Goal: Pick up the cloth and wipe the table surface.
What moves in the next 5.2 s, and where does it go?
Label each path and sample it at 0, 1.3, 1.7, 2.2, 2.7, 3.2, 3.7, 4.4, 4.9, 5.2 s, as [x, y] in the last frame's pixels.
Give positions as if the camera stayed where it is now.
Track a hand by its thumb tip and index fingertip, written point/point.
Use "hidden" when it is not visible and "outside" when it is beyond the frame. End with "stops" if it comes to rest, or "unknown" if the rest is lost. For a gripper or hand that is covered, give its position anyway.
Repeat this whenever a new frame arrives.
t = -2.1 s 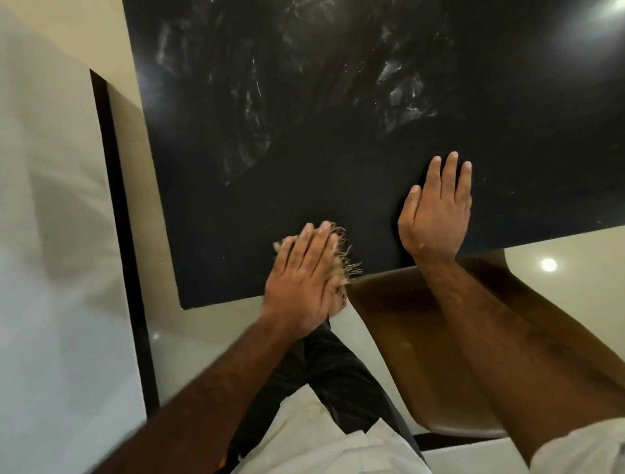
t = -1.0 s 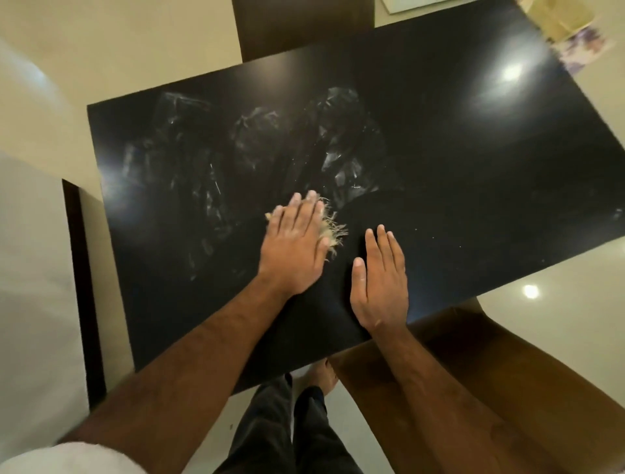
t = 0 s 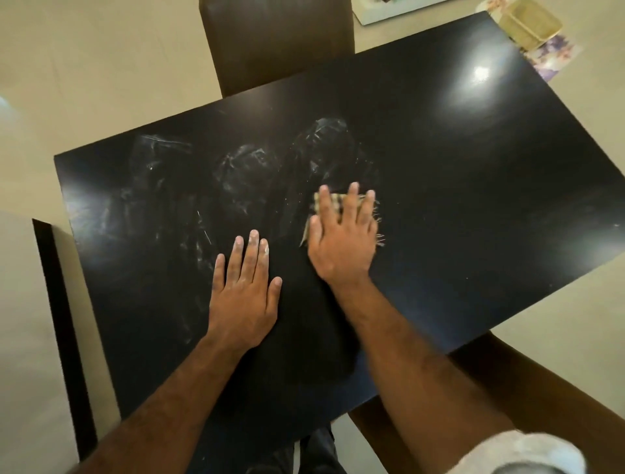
beige checked cloth: [343, 220] [328, 157] [373, 178] [329, 226] [312, 285] [300, 276] [342, 256] [311, 319] [269, 410] [221, 432]
left hand: [273, 277]/[260, 241] [264, 252]/[250, 220] [263, 255]/[250, 220] [255, 259]/[249, 220] [241, 278]/[235, 238] [242, 312]/[233, 271] [245, 349]/[232, 304] [232, 412]/[219, 363] [290, 425]/[267, 375] [243, 437]/[217, 394]
right hand: [318, 221]/[330, 191] [305, 155]/[319, 131] [351, 170]/[373, 154] [305, 231]/[316, 197] [285, 293]/[294, 252] [273, 283]/[286, 245] [316, 256]/[338, 228] [281, 325]/[302, 284] [322, 341]/[335, 304] [315, 339]/[333, 303]

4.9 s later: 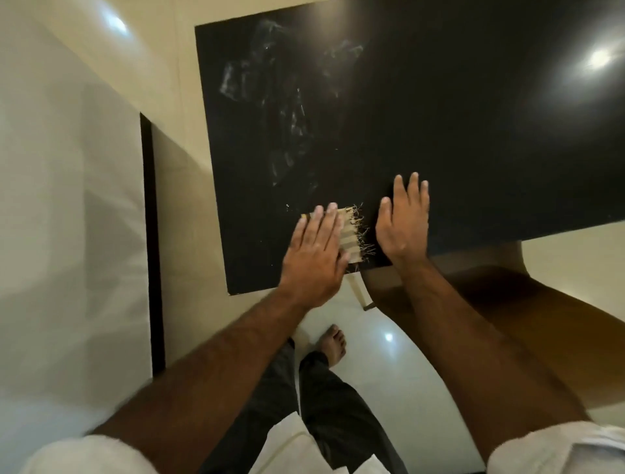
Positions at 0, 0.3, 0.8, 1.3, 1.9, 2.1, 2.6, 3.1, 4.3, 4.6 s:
beige checked cloth: [332, 237] [293, 244] [311, 208] [299, 166] [281, 176] [306, 222] [254, 171] [290, 213] [308, 114] [381, 136]
left hand: [347, 252]/[336, 213] [309, 252]/[294, 218] [327, 218]/[318, 183] [314, 169]/[302, 137] [296, 184]/[287, 152] [321, 237]/[322, 199] [266, 178]/[258, 147] [259, 193]/[259, 163] [267, 175]/[256, 144] [259, 174]/[249, 142]
right hand: [387, 196]/[402, 177] [380, 196]/[400, 177] [379, 197]/[399, 177] [380, 197]/[399, 177] [356, 185]/[379, 164] [362, 187]/[380, 168] [295, 225]/[318, 202] [261, 235]/[291, 204] [278, 129]/[300, 98] [348, 140]/[378, 123]

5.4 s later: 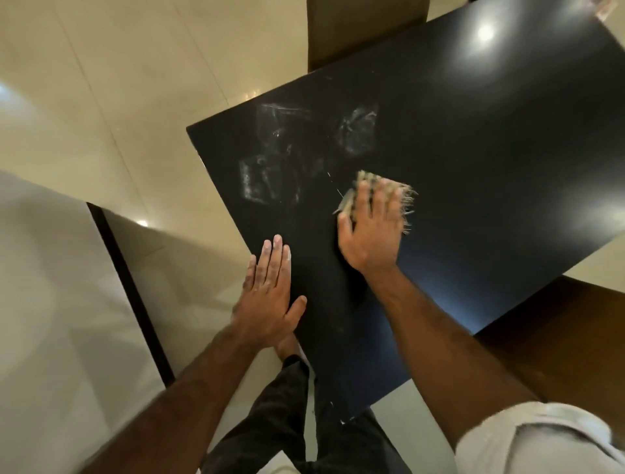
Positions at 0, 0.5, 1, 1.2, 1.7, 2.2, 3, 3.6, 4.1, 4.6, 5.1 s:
beige checked cloth: [376, 205] [403, 310] [309, 311] [313, 314] [288, 269] [299, 218] [229, 144] [252, 130] [311, 152] [270, 209] [240, 125]
left hand: [302, 296]/[284, 248] [291, 302]/[270, 261] [274, 311]/[256, 276] [340, 327]/[314, 285] [304, 278]/[292, 241] [309, 233]/[316, 197] [244, 151]/[235, 124] [266, 137]/[259, 109] [318, 164]/[328, 134] [284, 229]/[290, 193] [252, 133]/[249, 109]
right hand: [345, 217]/[367, 187] [374, 331]/[390, 293] [295, 341]/[286, 299] [370, 304]/[373, 269] [369, 279]/[383, 250] [359, 236]/[386, 222] [328, 183]/[360, 160] [354, 182]/[382, 167] stops

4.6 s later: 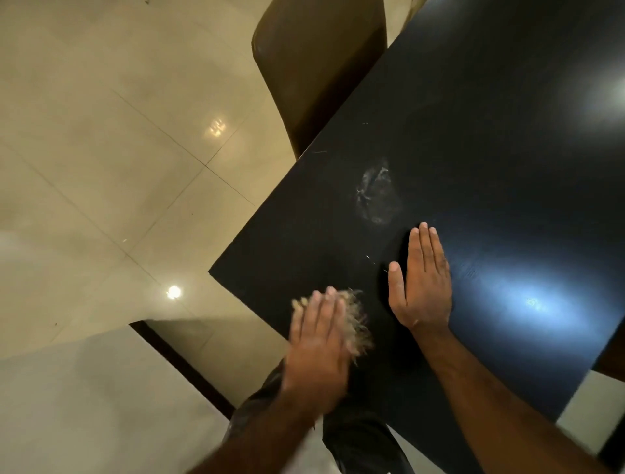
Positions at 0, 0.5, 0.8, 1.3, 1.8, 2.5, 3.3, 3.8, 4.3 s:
beige checked cloth: [328, 324] [260, 248] [355, 239] [384, 269] [333, 184] [364, 178] [413, 67] [340, 135] [276, 276]
left hand: [351, 339]/[340, 297] [276, 253]/[260, 224] [373, 254]/[368, 215] [309, 244]/[301, 208] [311, 245]/[296, 206] [330, 227]/[305, 181] [331, 231]/[303, 192] [301, 256]/[257, 209] [283, 344]/[239, 278]
right hand: [397, 260]/[422, 229] [399, 258]/[422, 228] [408, 258]/[425, 229] [339, 275]/[369, 239] [296, 188]/[318, 158] [328, 183]/[353, 152] [375, 60]/[409, 40] [309, 146]/[327, 113] [249, 296]/[254, 257]

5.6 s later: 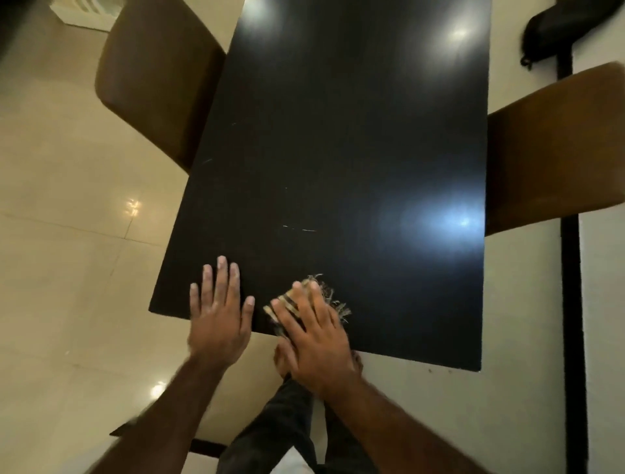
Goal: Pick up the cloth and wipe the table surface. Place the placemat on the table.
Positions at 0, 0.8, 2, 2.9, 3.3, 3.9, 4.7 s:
beige checked cloth: [308, 311] [327, 182] [617, 373] outside outside outside outside
left hand: [249, 297]/[232, 267] [251, 236]/[234, 209] [557, 375]/[553, 329] outside outside outside outside
right hand: [280, 340]/[282, 298] [300, 193]/[314, 163] outside outside outside outside outside

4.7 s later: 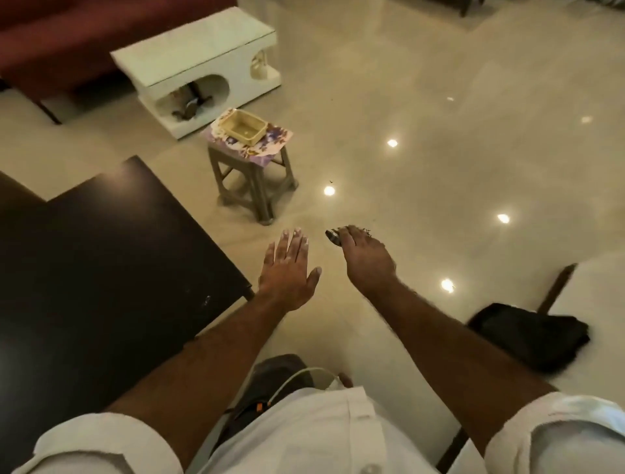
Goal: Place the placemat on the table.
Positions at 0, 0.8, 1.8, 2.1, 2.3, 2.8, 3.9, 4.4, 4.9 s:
beige checked cloth: [348, 237] [296, 134] [246, 114] [246, 126] [247, 125] [247, 125] [237, 97] [236, 119] [243, 124]
yellow plastic basket: [244, 127] [244, 127] [244, 127] [244, 127] [244, 127] [245, 127] [232, 97] [231, 119] [241, 124]
floral placemat: [249, 137] [249, 137] [249, 137] [249, 137] [249, 137] [246, 143] [251, 120] [273, 38] [276, 60]
left hand: [318, 266]/[303, 237] [268, 151]/[249, 138] [240, 121]/[226, 122] [244, 131]/[230, 132] [247, 131]/[233, 133] [243, 132]/[236, 143] [231, 107]/[230, 108] [234, 129]/[233, 130] [241, 129]/[239, 136]
right hand: [361, 265]/[353, 243] [300, 138]/[290, 124] [247, 107]/[242, 107] [246, 128]/[243, 121] [252, 131]/[250, 127] [264, 117]/[266, 114] [280, 101]/[275, 98] [299, 36]/[299, 38] [306, 47]/[299, 46]

